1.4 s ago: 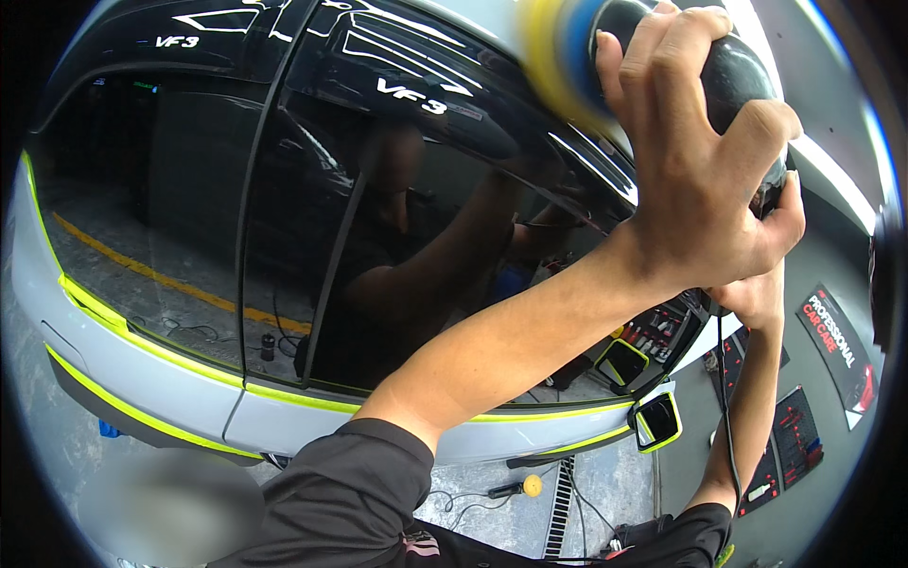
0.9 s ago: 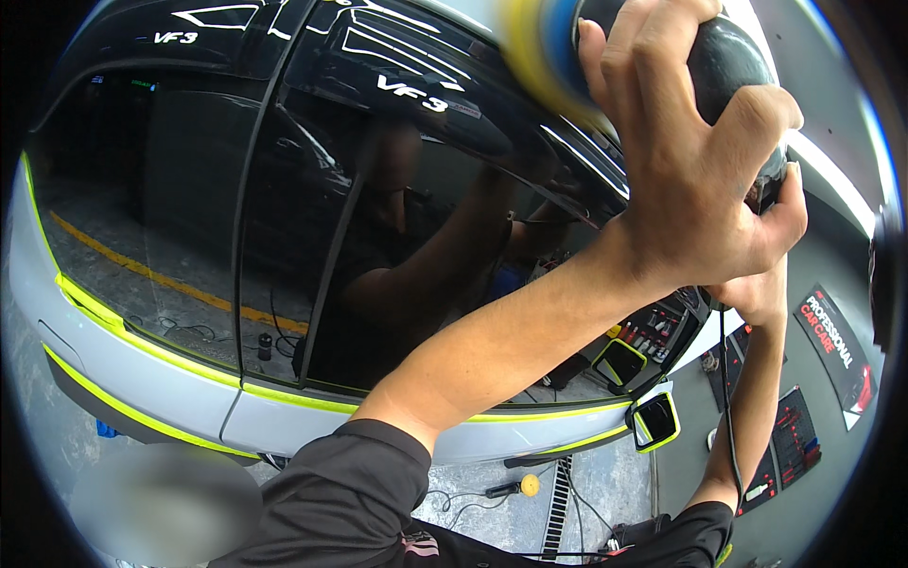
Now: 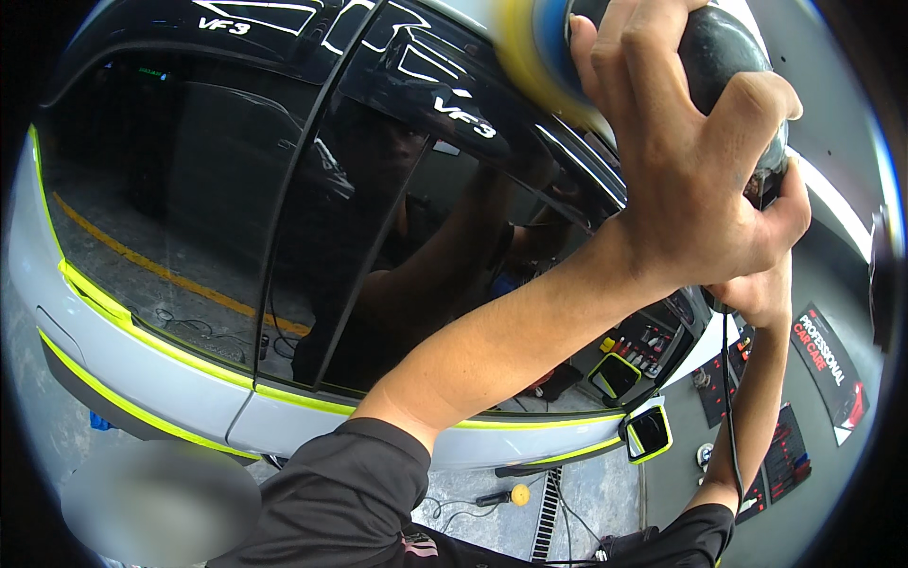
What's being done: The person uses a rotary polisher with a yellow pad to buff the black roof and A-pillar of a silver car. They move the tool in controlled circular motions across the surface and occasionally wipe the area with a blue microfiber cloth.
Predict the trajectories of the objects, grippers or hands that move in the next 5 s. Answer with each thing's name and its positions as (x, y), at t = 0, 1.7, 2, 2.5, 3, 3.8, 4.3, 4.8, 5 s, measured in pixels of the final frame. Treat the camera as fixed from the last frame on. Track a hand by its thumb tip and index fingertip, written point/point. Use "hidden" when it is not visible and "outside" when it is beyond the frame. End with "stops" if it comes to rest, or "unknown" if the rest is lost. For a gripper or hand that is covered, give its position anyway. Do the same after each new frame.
black electric polisher with yellow pad: (707, 71) outside outside (679, 25) outside outside outside (691, 45) (672, 17)
left hand: (686, 58)/(697, 48) (684, 12)/outside (698, 22)/outside (727, 62)/(715, 17) (711, 28)/outside outside (688, 6)/outside (745, 81)/(728, 26) (723, 59)/outside
right hand: (709, 270)/(714, 216) (695, 224)/(693, 151) (700, 233)/(701, 158) (715, 259)/(719, 191) (707, 242)/(709, 170) (698, 224)/(699, 150) (700, 234)/(705, 154) (715, 274)/(723, 193) (710, 260)/(718, 185)

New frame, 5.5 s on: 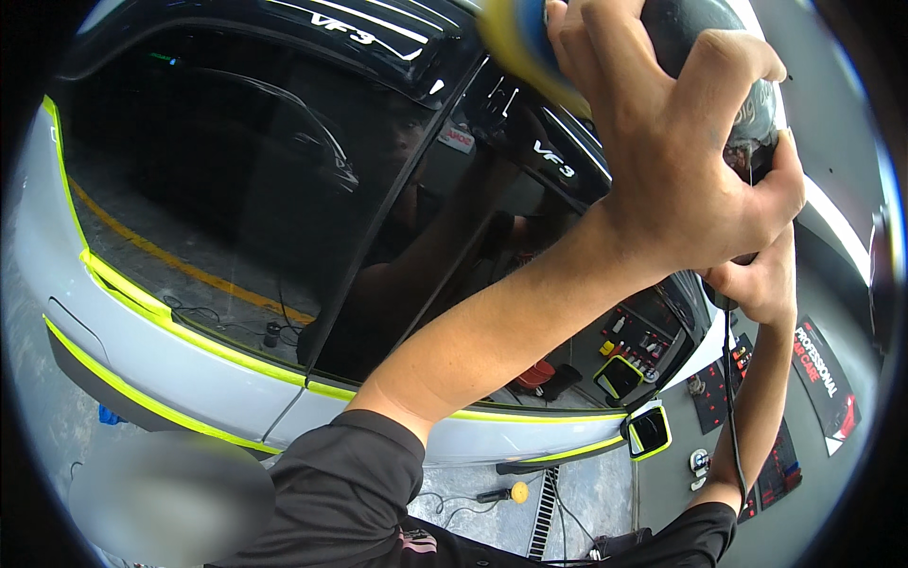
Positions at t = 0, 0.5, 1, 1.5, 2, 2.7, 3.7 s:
black electric polisher with yellow pad: (688, 50) (649, 123) (486, 147) (489, 111) (472, 90) (490, 77) (664, 263)
left hand: (736, 95)/(739, 48) (659, 64)/(688, 3) (612, 126)/outside (606, 180)/(631, 21) (593, 171)/(627, 16) (592, 156)/(623, 16) (713, 290)/(745, 234)
right hand: (701, 261)/(712, 192) (615, 306)/(646, 173) (357, 402)/(412, 215) (309, 421)/(375, 209) (295, 420)/(363, 206) (309, 401)/(396, 197) (554, 390)/(592, 275)

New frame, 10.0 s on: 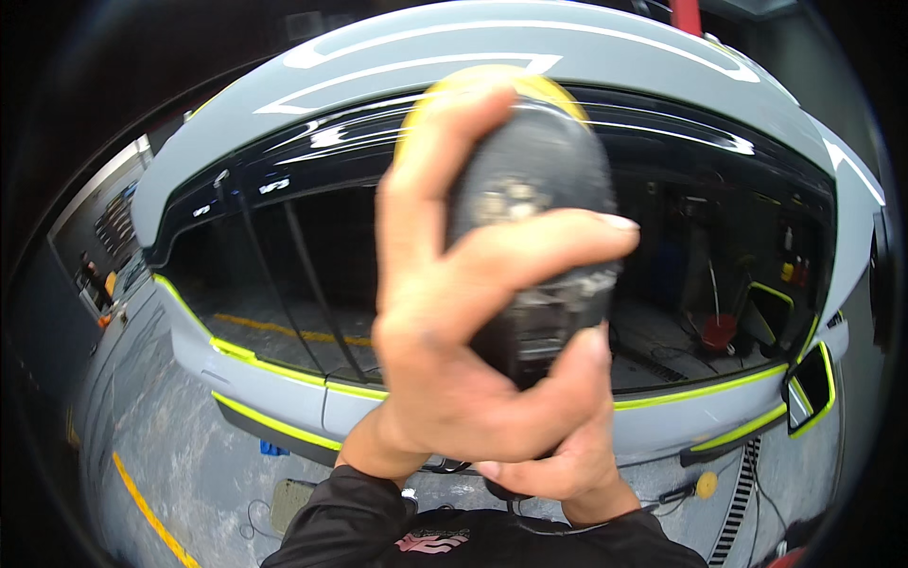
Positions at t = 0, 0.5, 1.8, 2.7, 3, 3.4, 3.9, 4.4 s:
black electric polisher with yellow pad: (525, 241) (328, 243) (676, 223) (636, 79) (683, 66) (633, 43) (576, 46) (528, 46)
left hand: (576, 334)/(579, 219) (342, 316)/(288, 230) (737, 160)/(711, 99) outside outside outside outside (301, 21)/outside
right hand: (482, 459)/(558, 288) (363, 418)/(388, 255) (664, 391)/(684, 219) (714, 291)/(731, 130) (769, 227)/(745, 98) (760, 185)/(724, 54) (748, 162)/(712, 15) (730, 139)/outside

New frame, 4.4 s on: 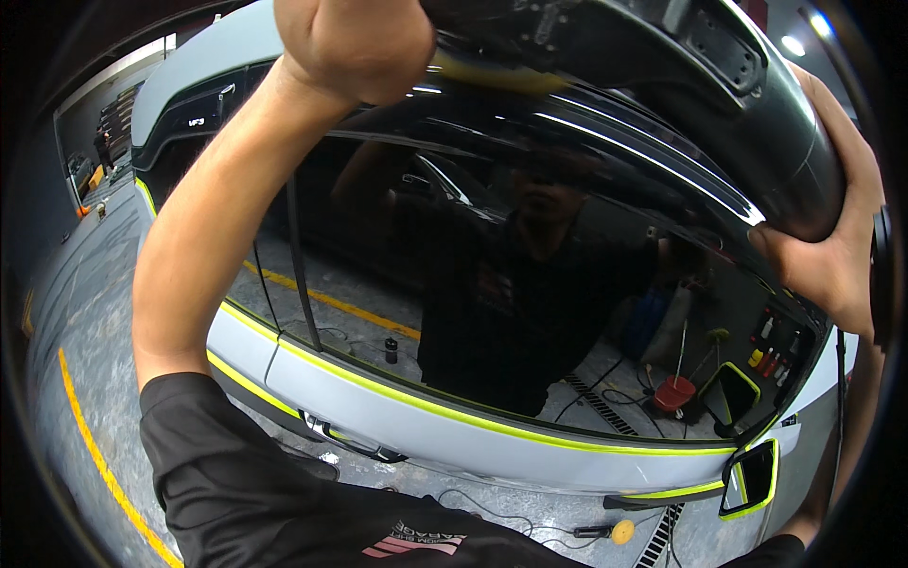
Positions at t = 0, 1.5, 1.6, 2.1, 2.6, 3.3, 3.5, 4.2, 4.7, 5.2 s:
black electric polisher with yellow pad: (653, 50) (572, 34) (580, 35) (688, 55) (525, 16) (665, 68) (734, 122) (767, 132) (743, 114) (784, 177)
right hand: (792, 239)/(794, 78) (756, 206)/(748, 31) (763, 213)/(755, 36) (782, 253)/(809, 110) (728, 182)/(713, 6) (783, 251)/(787, 89) (790, 293)/(801, 148) (810, 323)/(839, 225) (777, 281)/(784, 142) (801, 307)/(818, 186)

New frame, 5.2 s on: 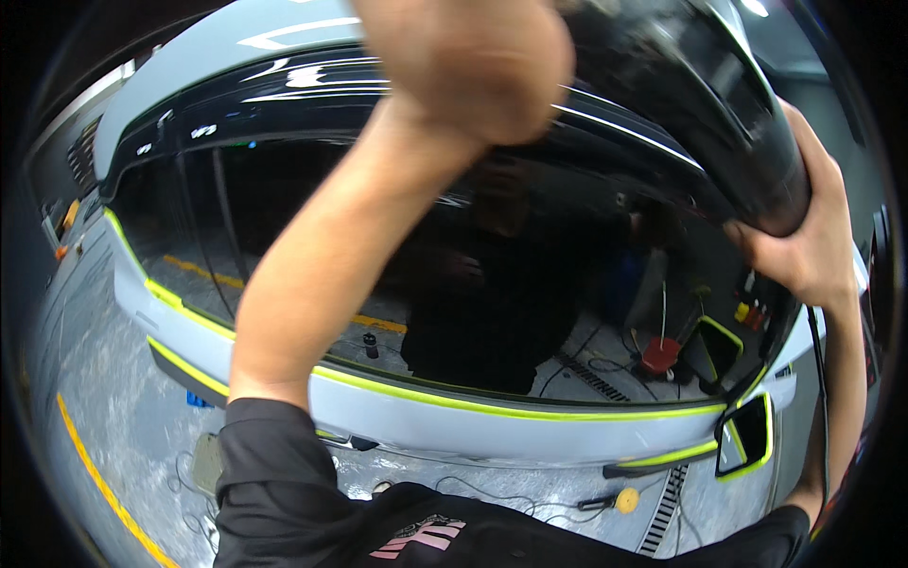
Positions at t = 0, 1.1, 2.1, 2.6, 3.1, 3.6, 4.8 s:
black electric polisher with yellow pad: (674, 78) (646, 71) (787, 162) (799, 159) (730, 94) (633, 49) (812, 191)
right hand: (747, 231)/(744, 98) (747, 214)/(735, 55) (800, 261)/(801, 144) (812, 278)/(819, 177) (779, 235)/(776, 102) (738, 186)/(705, 26) (814, 289)/(828, 184)

